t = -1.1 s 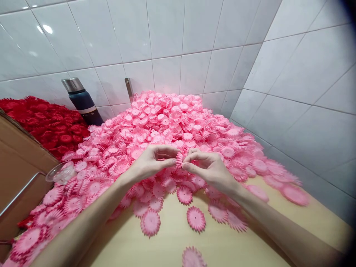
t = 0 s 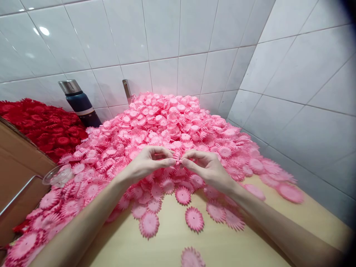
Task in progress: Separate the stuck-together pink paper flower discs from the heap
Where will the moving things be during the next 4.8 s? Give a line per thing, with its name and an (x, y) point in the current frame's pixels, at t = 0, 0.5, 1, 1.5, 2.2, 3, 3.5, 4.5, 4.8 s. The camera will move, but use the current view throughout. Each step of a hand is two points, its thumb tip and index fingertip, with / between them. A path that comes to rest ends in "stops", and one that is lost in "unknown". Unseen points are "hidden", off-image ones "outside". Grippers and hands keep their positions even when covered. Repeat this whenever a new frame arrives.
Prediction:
pink paper flower disc: hidden hidden (198, 138) (182, 246) stops
stack of pink paper flower discs: (177, 157) (177, 158) (169, 158) (178, 164) (180, 161) stops
left hand: (178, 163)/(176, 163) (177, 164)/(176, 164) (168, 166)/(165, 167) (176, 170)/(169, 164) (182, 167)/(180, 163) (181, 159)/(179, 164) (159, 140)/(158, 135) (172, 152)/(174, 156) (149, 135)/(146, 127)
right hand: (181, 163)/(179, 164) (181, 163)/(179, 165) (201, 140)/(199, 145) (186, 157)/(184, 161) (180, 164)/(183, 154) (182, 162)/(186, 154) (179, 168)/(183, 160) (178, 169)/(185, 158) (180, 166)/(185, 162)

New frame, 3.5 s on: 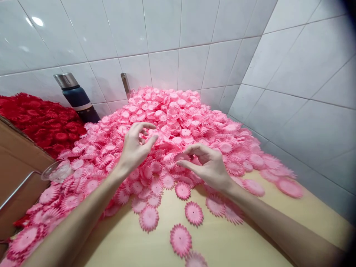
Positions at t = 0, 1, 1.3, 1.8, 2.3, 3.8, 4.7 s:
left hand: (158, 136)/(157, 131) (172, 147)/(174, 151) (148, 130)/(145, 122) (185, 159)/(185, 157) (182, 157)/(184, 156) (146, 129)/(144, 120) (183, 156)/(183, 160)

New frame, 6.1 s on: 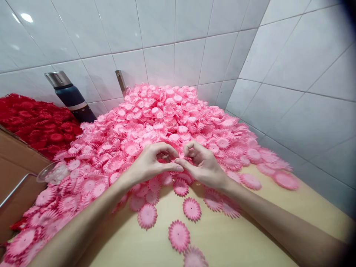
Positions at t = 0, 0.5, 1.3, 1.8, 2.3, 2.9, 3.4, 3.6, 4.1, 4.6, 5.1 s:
stack of pink paper flower discs: (181, 159) (177, 156) (179, 154) (174, 156) (170, 167) (169, 174) (167, 177) (168, 177) (167, 178) (168, 177) (168, 174)
left hand: (184, 169)/(180, 162) (179, 156)/(177, 159) (173, 146)/(173, 144) (183, 162)/(182, 150) (173, 164)/(171, 179) (178, 176)/(174, 175) (169, 168)/(171, 176) (169, 168)/(173, 172) (170, 170)/(170, 180) (175, 175)/(172, 176) (169, 170)/(165, 184)
right hand: (176, 161)/(186, 159) (175, 164)/(185, 158) (177, 158)/(184, 150) (178, 157)/(174, 150) (173, 166)/(171, 160) (184, 152)/(181, 152) (170, 168)/(172, 164) (170, 169)/(171, 168) (170, 174)/(169, 168) (184, 153)/(181, 149) (177, 162)/(168, 158)

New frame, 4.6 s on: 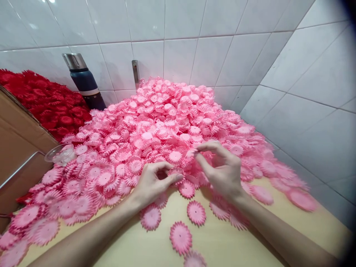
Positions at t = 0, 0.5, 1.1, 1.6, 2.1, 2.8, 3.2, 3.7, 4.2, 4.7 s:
stack of pink paper flower discs: (176, 175) (175, 173) (175, 175) (174, 175) (178, 169) (177, 167) (176, 170) (179, 168) (178, 169) (177, 171)
left hand: (184, 175)/(179, 175) (177, 169)/(171, 182) (177, 169)/(171, 186) (178, 168)/(173, 185) (183, 175)/(184, 162) (176, 162)/(179, 158) (177, 164)/(180, 158) (184, 173)/(183, 161) (185, 178)/(178, 165) (181, 171)/(180, 163)
right hand: (196, 153)/(194, 149) (188, 162)/(180, 156) (182, 173)/(177, 164) (182, 172)/(174, 168) (185, 167)/(177, 162) (188, 165)/(183, 165) (182, 169)/(180, 161) stops

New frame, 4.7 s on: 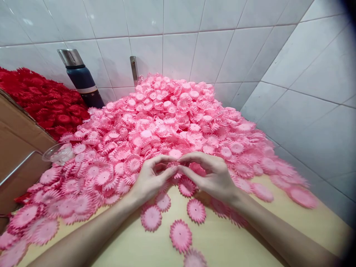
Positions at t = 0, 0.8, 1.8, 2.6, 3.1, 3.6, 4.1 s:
left hand: (181, 169)/(180, 162) (177, 164)/(171, 181) (177, 165)/(173, 178) (181, 170)/(177, 172) (177, 165)/(170, 183) (182, 175)/(179, 180) (179, 166)/(171, 176)
right hand: (182, 167)/(179, 161) (181, 172)/(180, 163) (190, 156)/(190, 147) (208, 138)/(213, 131) (177, 172)/(176, 163) (182, 166)/(181, 162) (215, 133)/(221, 130)

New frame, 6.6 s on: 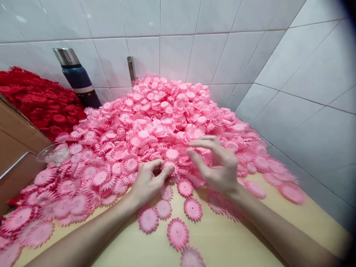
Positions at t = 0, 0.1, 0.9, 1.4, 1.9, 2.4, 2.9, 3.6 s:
left hand: (175, 165)/(169, 178) (175, 165)/(167, 180) (180, 172)/(176, 179) (174, 167)/(170, 176) (173, 163)/(163, 182) (177, 168)/(172, 177) (173, 164)/(166, 177) (173, 164)/(164, 181)
right hand: (188, 154)/(187, 146) (179, 165)/(178, 157) (189, 155)/(192, 153) (192, 151)/(192, 144) (173, 172)/(172, 163) (185, 156)/(191, 154) (198, 147)/(197, 138) (176, 168)/(172, 159)

